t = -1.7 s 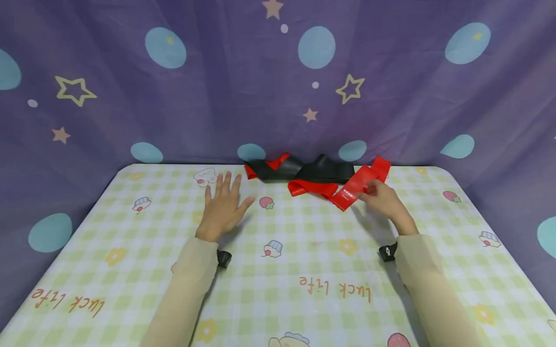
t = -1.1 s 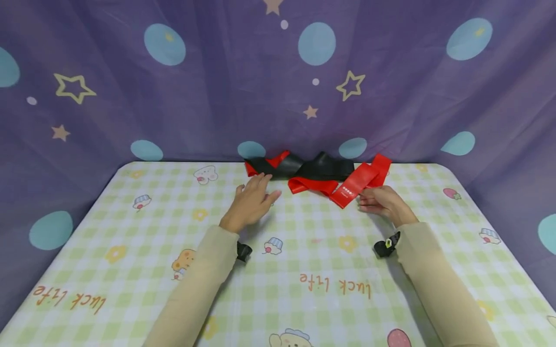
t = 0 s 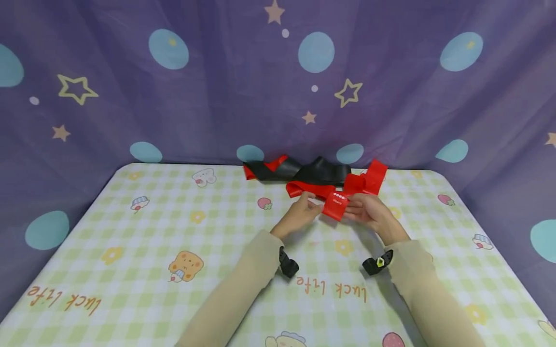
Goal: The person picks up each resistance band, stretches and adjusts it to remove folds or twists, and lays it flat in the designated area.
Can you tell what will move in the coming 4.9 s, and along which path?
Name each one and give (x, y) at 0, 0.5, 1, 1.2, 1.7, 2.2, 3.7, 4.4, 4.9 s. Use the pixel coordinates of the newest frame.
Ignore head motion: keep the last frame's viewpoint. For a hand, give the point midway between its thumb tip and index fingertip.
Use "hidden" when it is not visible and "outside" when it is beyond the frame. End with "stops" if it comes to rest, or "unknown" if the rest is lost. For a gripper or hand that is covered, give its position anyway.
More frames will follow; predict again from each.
red resistance band: (343, 196) (341, 195) (340, 198) (341, 197) (342, 208) (335, 216) (298, 231) (276, 241) (254, 240)
left hand: (313, 202) (318, 206) (318, 209) (321, 213) (321, 224) (309, 238) (268, 276) (254, 297) (236, 309)
right hand: (343, 198) (334, 201) (328, 200) (331, 200) (344, 194) (348, 188) (313, 182) (279, 184) (253, 182)

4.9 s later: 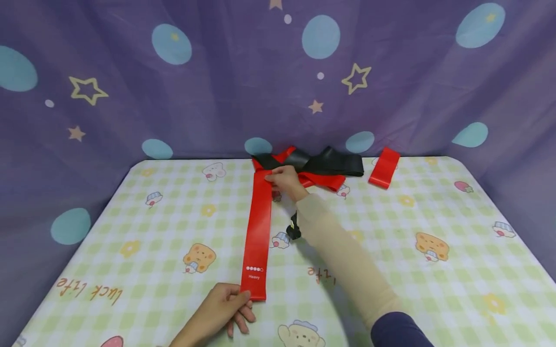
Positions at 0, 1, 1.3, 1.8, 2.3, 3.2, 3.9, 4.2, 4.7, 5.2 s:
red resistance band: (258, 232) (243, 240) (243, 241) (244, 242) (241, 228) stops
left hand: (247, 300) (229, 303) (226, 304) (223, 310) (224, 292) (249, 241) (268, 208) (274, 205) (284, 210) (300, 201)
right hand: (261, 176) (256, 181) (264, 183) (272, 187) (289, 186) (321, 181) (325, 183) (329, 181) (327, 178) (317, 181)

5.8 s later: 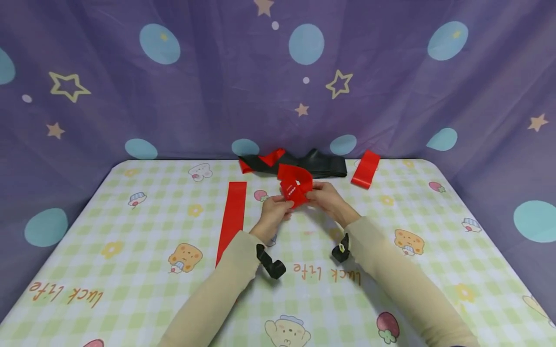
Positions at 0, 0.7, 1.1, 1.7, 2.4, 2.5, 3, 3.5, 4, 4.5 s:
red resistance band: (295, 183) (293, 196) (294, 196) (291, 197) (284, 196) (284, 198) (283, 197) (282, 202) (286, 207) (285, 212)
left hand: (282, 200) (277, 193) (279, 188) (271, 183) (255, 175) (252, 175) (235, 175) (222, 183) (221, 202) (225, 227)
right hand: (298, 193) (298, 211) (297, 194) (280, 201) (288, 212) (289, 215) (305, 214) (320, 211) (328, 197) (322, 183)

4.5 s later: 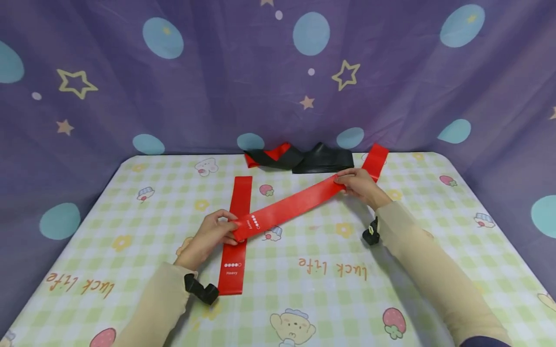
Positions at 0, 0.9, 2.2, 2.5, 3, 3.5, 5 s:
red resistance band: (289, 207) (277, 215) (251, 232) (250, 231) (253, 229) (244, 237) (244, 237)
black resistance band: (283, 159) (283, 159) (283, 159) (283, 159) (283, 159) (283, 159) (270, 162)
left hand: (230, 222) (242, 260) (244, 284) (245, 285) (245, 286) (241, 289) (265, 211)
right hand: (328, 178) (303, 165) (258, 172) (260, 174) (260, 174) (265, 172) (280, 162)

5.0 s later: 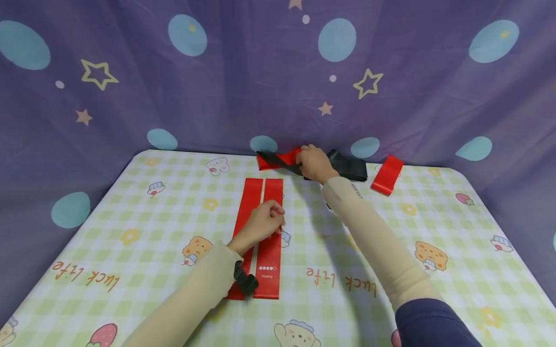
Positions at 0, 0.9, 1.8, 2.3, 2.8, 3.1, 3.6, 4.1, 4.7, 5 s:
black resistance band: (288, 166) (291, 162) (295, 187) (302, 193) (296, 194) (294, 198) (285, 206) (281, 221) (284, 225) (290, 226)
left hand: (277, 216) (287, 188) (287, 180) (288, 178) (283, 171) (276, 168) (261, 168) (256, 174) (261, 175) (270, 173)
right hand: (294, 167) (294, 164) (292, 181) (294, 192) (291, 205) (290, 211) (286, 230) (284, 250) (291, 270) (293, 276)

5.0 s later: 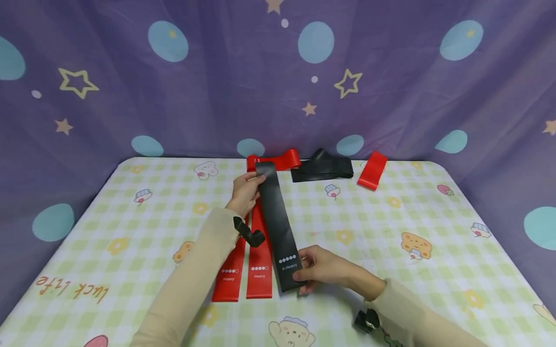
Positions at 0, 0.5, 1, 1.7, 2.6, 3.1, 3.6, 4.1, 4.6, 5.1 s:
black resistance band: (279, 226) (287, 227) (286, 231) (286, 236) stops
left hand: (258, 175) (272, 175) (272, 181) (269, 184) (269, 186) (266, 185) (263, 186) (265, 191) (266, 191) (272, 192)
right hand: (284, 275) (291, 287) (289, 290) (289, 300) (297, 301) (300, 287) (305, 256) (305, 212) (298, 187) (292, 181)

